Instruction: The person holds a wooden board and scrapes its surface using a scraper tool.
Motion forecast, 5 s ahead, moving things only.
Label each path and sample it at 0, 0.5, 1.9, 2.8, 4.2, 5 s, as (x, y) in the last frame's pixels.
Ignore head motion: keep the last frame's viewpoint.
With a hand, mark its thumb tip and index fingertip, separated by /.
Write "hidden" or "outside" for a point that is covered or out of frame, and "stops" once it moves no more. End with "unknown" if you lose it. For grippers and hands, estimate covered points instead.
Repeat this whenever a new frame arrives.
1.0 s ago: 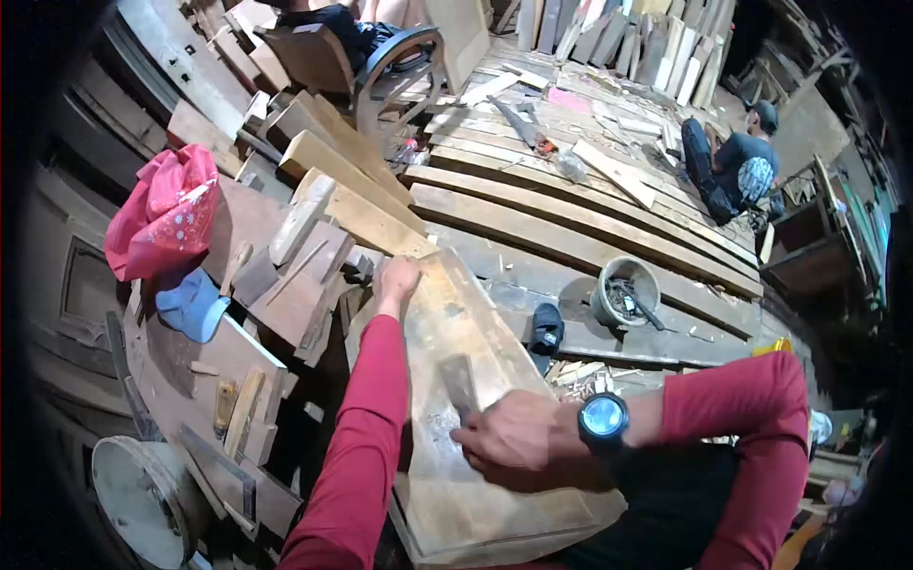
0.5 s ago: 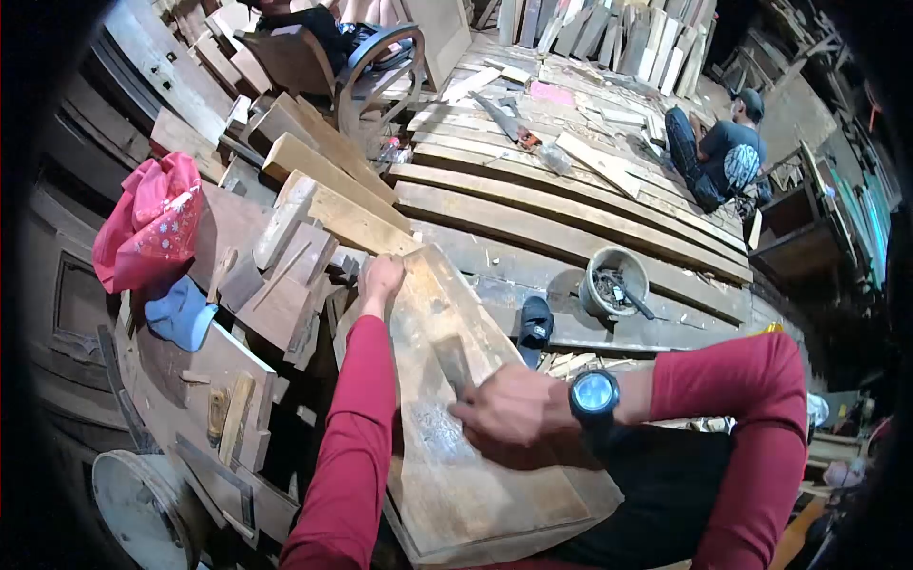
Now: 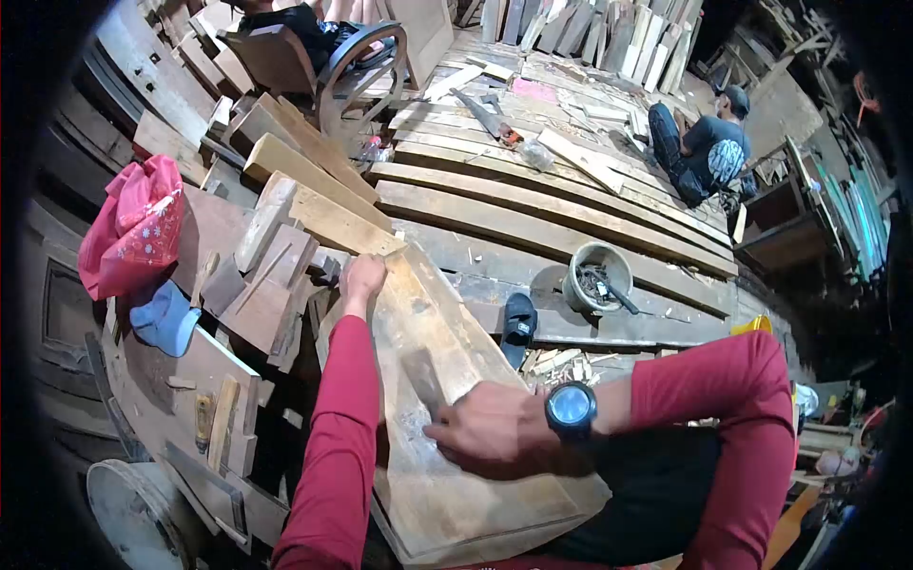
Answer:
right hand: (450, 444)/(452, 429) (451, 441)/(448, 422) (441, 458)/(429, 437) (451, 438)/(454, 419) (442, 461)/(439, 442) (457, 433)/(457, 418)

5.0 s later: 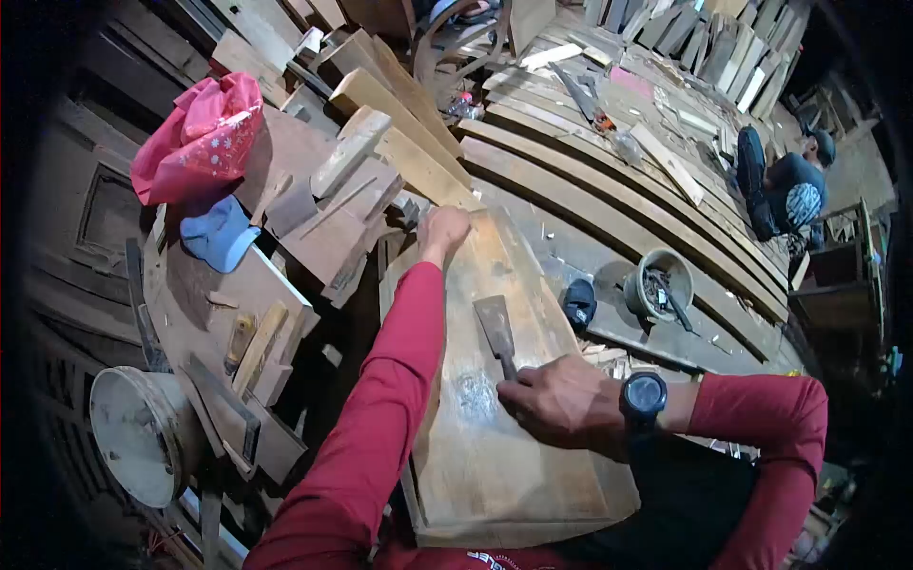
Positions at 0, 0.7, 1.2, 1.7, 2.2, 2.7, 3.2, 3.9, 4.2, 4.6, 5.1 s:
metal scraper with dark handle: (498, 332) (504, 334) (489, 338) (461, 289) (458, 284) (494, 314) (507, 358) (506, 345) (510, 343) (514, 378) (498, 373)
right hand: (519, 410)/(522, 395) (523, 414)/(525, 398) (501, 407)/(516, 390) (487, 363)/(488, 344) (486, 350)/(489, 333) (513, 367)/(514, 350) (535, 428)/(527, 408) (536, 405)/(534, 392) (542, 397)/(542, 380) (536, 449)/(546, 429) (532, 450)/(535, 431)

